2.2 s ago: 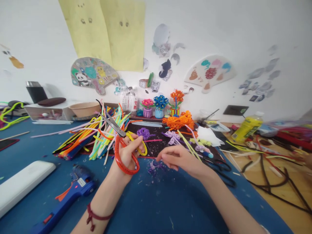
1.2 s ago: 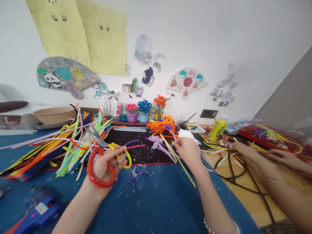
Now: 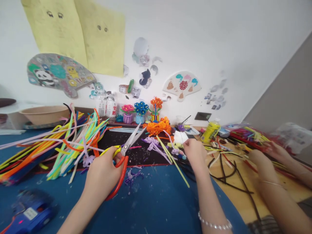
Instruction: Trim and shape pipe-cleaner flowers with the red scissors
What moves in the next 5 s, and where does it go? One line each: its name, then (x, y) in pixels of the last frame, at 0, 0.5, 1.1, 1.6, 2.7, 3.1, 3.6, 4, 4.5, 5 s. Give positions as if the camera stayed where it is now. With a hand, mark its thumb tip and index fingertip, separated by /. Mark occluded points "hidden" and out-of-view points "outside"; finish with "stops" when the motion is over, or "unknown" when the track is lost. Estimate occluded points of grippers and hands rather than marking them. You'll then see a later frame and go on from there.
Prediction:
red and yellow handled scissors: (122, 151) (125, 153) (126, 154) (120, 151) (104, 149) (100, 151) (92, 150) (90, 151) (74, 151) (73, 151)
lavender pipe-cleaner flower: (176, 151) hidden hidden (174, 147) (130, 186) (126, 191) (133, 186) (133, 184) (119, 176) (125, 165)
dark purple pipe-cleaner flower: (181, 128) hidden hidden hidden (157, 138) stops
left hand: (123, 158)/(120, 159) (122, 160)/(121, 161) (122, 161)/(120, 162) (126, 155)/(120, 160) (125, 151)/(117, 152) (123, 151)/(115, 153) (116, 150)/(108, 153) (114, 150)/(106, 152) (102, 144)/(94, 149) (101, 143)/(91, 148)
right hand: (186, 144)/(185, 147) (172, 145)/(172, 148) (170, 144)/(173, 146) (169, 135)/(171, 141) (127, 171)/(134, 176) (119, 171)/(120, 170) (118, 175)/(120, 173) (119, 174)/(121, 174) (120, 170)/(118, 164) (121, 173)/(119, 160)

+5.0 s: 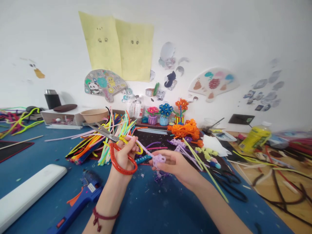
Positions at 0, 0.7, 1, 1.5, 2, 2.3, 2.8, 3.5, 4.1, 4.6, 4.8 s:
red and yellow handled scissors: (120, 142) (126, 144) (120, 144) (121, 143) (154, 149) (156, 149) (160, 153) (160, 154) stops
lavender pipe-cleaner flower: (158, 161) (162, 160) (160, 162) (159, 173) (175, 144) (179, 141) (177, 140) (175, 143) (176, 147) stops
left hand: (139, 139)/(131, 142) (144, 141)/(137, 144) (136, 137)/(133, 140) (139, 138)/(137, 141) (161, 153)/(154, 157) (163, 155)/(154, 157) (166, 158)/(155, 158) (162, 159)/(154, 161) (166, 161)/(156, 162) (166, 162)/(159, 161) (166, 164)/(159, 156)
right hand: (157, 167)/(152, 156) (162, 167)/(158, 149) (163, 165)/(153, 153) (159, 177)/(148, 170) (173, 146)/(172, 138) (176, 143)/(175, 132) (173, 145)/(172, 131) (171, 147)/(188, 126) (180, 144)/(179, 141) (181, 144)/(180, 143) (182, 143)/(182, 143)

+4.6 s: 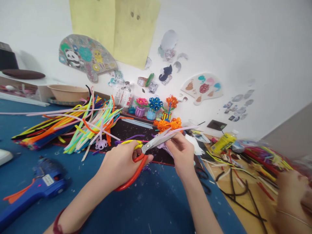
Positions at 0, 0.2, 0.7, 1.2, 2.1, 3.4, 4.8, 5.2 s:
left hand: (147, 157)/(139, 155) (146, 158)/(140, 150) (147, 157)/(139, 152) (147, 157)/(138, 156) (147, 158)/(140, 151) (147, 158)/(135, 162) stops
right hand: (166, 140)/(165, 139) (167, 139)/(167, 139) (165, 141)/(165, 138) (166, 140)/(165, 140) (165, 140)/(163, 141) (164, 140)/(164, 141) (172, 137)/(170, 138) (183, 133)/(180, 135)

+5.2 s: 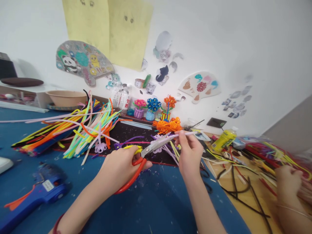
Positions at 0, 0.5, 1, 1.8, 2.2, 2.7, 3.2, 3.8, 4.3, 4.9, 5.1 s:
right hand: (180, 132)/(177, 134) (178, 132)/(175, 136) (164, 140)/(165, 139) (165, 139)/(165, 138) (165, 140)/(164, 139) (165, 139)/(163, 137) (165, 139)/(165, 138) stops

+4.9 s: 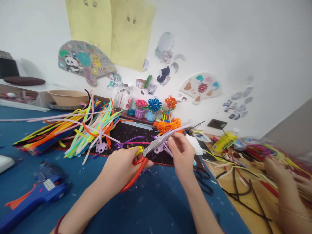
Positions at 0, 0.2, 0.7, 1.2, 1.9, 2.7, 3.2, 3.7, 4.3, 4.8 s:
lavender pipe-cleaner flower: (158, 146) (159, 146) (159, 148) (158, 146) (158, 148) (153, 151) (153, 150) (152, 146) (150, 148) (150, 150)
right hand: (169, 139)/(168, 138) (169, 139)/(168, 140) (170, 140)/(169, 141) (169, 140)/(169, 141) (168, 141)/(166, 142) (163, 143)/(161, 146) (163, 143)/(161, 144) (164, 142)/(161, 143) (160, 144)/(158, 145) (167, 140)/(165, 140)

